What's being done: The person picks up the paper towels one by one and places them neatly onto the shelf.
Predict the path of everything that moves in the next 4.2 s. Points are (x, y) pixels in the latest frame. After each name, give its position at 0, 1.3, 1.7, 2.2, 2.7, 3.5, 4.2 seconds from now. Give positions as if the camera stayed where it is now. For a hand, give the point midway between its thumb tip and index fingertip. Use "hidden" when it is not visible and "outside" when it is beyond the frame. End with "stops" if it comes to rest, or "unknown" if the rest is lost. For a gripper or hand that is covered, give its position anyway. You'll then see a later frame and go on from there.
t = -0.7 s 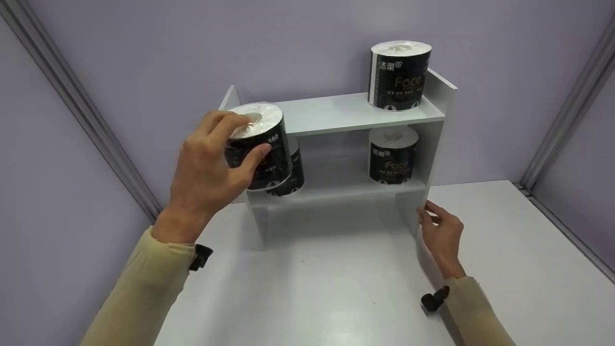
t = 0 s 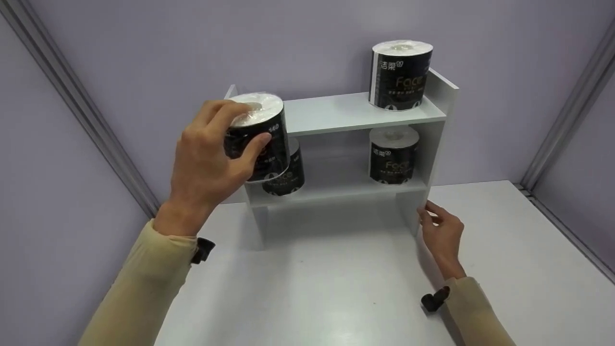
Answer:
paper towel roll in black wrapper: (256, 137) (253, 122) (250, 116) (253, 114) (255, 112) (254, 110) (257, 101)
left hand: (261, 123) (256, 106) (253, 101) (256, 98) (258, 96) (258, 93) (259, 82)

